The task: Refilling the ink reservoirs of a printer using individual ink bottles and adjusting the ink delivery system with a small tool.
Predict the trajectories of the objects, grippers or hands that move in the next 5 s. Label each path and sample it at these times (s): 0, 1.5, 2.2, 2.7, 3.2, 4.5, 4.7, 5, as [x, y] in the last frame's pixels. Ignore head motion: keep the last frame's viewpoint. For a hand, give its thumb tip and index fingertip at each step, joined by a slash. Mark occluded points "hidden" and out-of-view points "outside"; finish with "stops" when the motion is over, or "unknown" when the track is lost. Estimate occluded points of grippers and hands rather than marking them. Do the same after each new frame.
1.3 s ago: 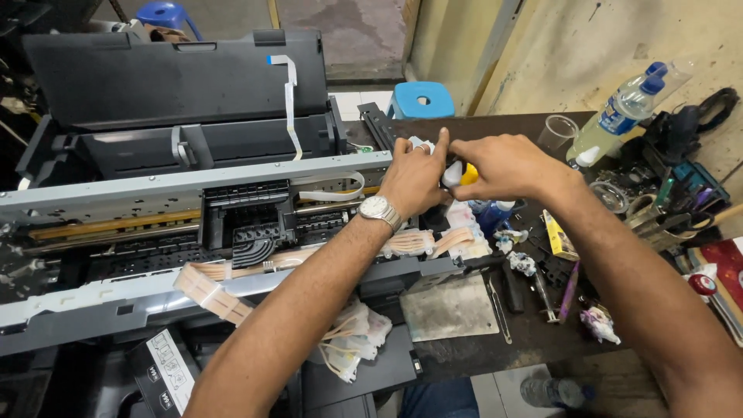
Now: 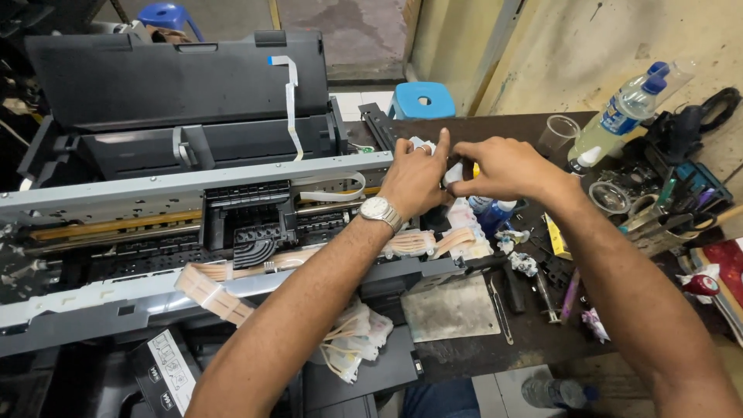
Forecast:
black ink bottle with white nozzle cap: [447, 186] [452, 190] [451, 181] [455, 180] [459, 182] [466, 151] [468, 147] [472, 148]
left hand: [451, 202]/[445, 130] [452, 201]/[447, 137] [449, 182]/[444, 134] [443, 182]/[446, 136] [449, 197]/[449, 134] [464, 161]/[455, 154] stops
right hand: [447, 191]/[466, 171] [501, 192]/[508, 210] [449, 179]/[461, 168] [447, 176]/[462, 171] [446, 184]/[457, 171] [467, 142]/[473, 134] [467, 146]/[474, 138] [460, 131]/[483, 129]

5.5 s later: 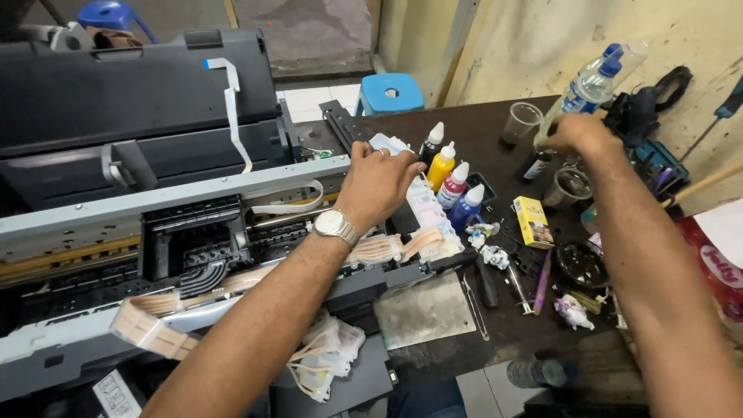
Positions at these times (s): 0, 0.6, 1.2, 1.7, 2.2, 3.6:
black ink bottle with printed label: [537, 164] [545, 107] [409, 169] stops
white pointed bottle cap: [562, 114] [577, 69] [423, 134] [421, 149] [426, 151] [513, 213]
left hand: [424, 164]/[411, 168] [431, 160]/[413, 166] [444, 188]/[397, 165] [438, 189]/[398, 168] [440, 190]/[399, 171] [443, 186]/[394, 172]
right hand: [534, 148]/[548, 140] [558, 83]/[582, 80] [401, 147]/[432, 145] [414, 168]/[428, 159] [430, 179]/[404, 141] [510, 233]/[501, 209]

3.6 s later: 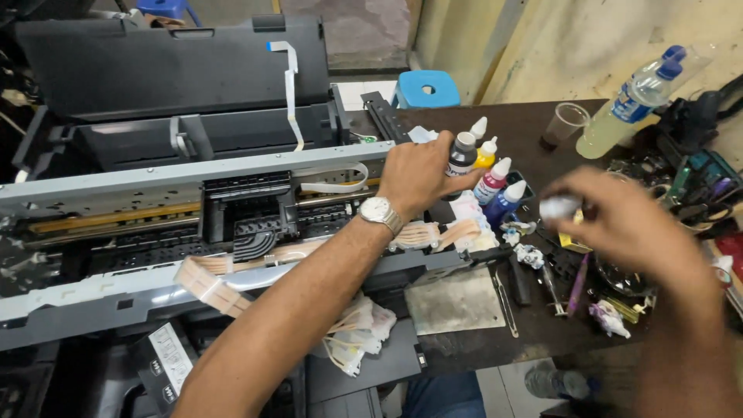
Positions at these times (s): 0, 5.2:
white pointed bottle cap: [557, 208] [532, 321]
right hand: [554, 226]/[545, 203] [568, 340]/[551, 328]

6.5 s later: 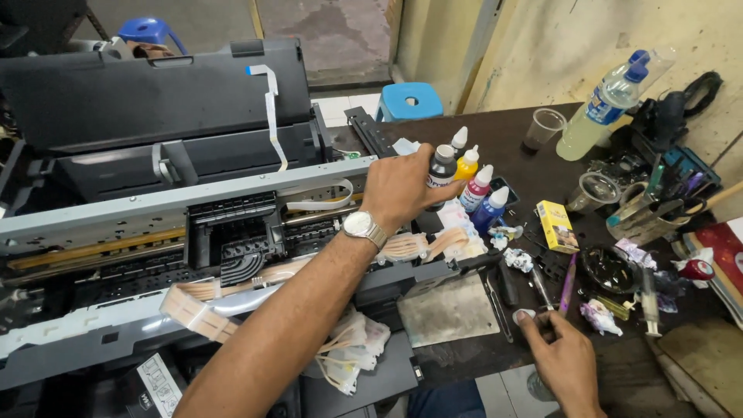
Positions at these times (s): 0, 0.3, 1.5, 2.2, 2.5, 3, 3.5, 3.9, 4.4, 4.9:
black ink bottle with printed label: [441, 170] [441, 168] [441, 169] [447, 176] [453, 188] [448, 197] stops
metal tweezers: [499, 310] [499, 310] [499, 310] [557, 258] [548, 245] [536, 193] [507, 158] [497, 156] [490, 161] [492, 163]
left hand: [470, 187]/[420, 172] [468, 186]/[420, 171] [469, 184]/[421, 171] [444, 195]/[430, 170] [442, 195]/[444, 183] [438, 219]/[441, 188] [443, 214]/[441, 183] [445, 208]/[437, 184] stops
right hand: [520, 313]/[531, 337] [514, 322]/[521, 319] [503, 323]/[514, 330] [571, 273]/[574, 265] [558, 249]/[569, 241] [543, 193]/[544, 185] [502, 157]/[505, 150] [493, 153]/[492, 147] [481, 157]/[484, 152] [492, 157]/[491, 152]

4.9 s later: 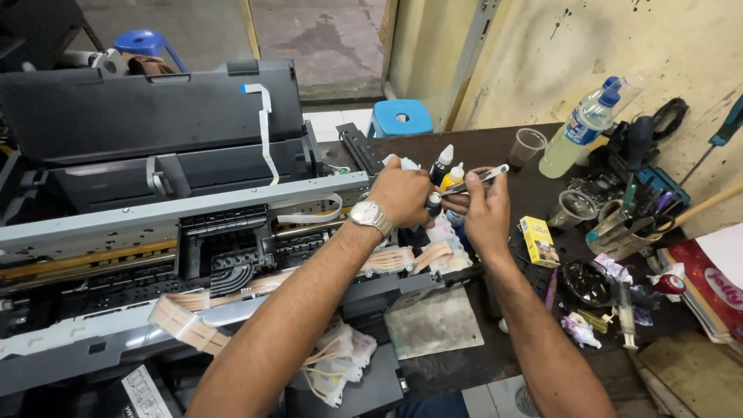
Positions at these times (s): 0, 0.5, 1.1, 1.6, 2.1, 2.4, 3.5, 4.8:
metal tweezers: [475, 181] [478, 188] [473, 197] [472, 207] [470, 210] [468, 216] [460, 208] [465, 217]
right hand: [475, 175]/[475, 171] [479, 184]/[478, 178] [476, 196]/[476, 192] [475, 203]/[475, 201] [472, 207]/[475, 204] [459, 212]/[468, 209] [465, 208]/[464, 202] [462, 220]/[460, 212]

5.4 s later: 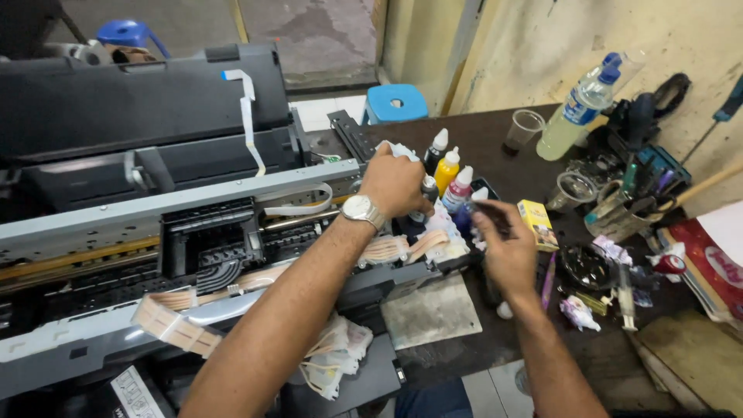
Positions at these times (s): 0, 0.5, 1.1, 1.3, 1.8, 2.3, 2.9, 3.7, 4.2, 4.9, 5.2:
metal tweezers: [488, 221] [492, 292] [482, 288] [482, 302] stops
left hand: [433, 212]/[414, 186] [437, 215]/[409, 192] [438, 215]/[408, 193] [436, 212]/[413, 191] [434, 209]/[414, 189] [431, 199]/[415, 190] [432, 203]/[416, 189] [428, 198]/[415, 190] [429, 204]/[415, 189] [422, 202]/[414, 187] [427, 210]/[415, 188]
right hand: [479, 213]/[483, 200] [487, 297]/[498, 296] [477, 290]/[485, 285] [489, 266]/[496, 256] [432, 190]/[439, 182] [428, 188]/[435, 183] [428, 183]/[430, 185] [428, 184]/[431, 173] [426, 188]/[428, 177] [437, 184]/[436, 179] [477, 199]/[477, 189]

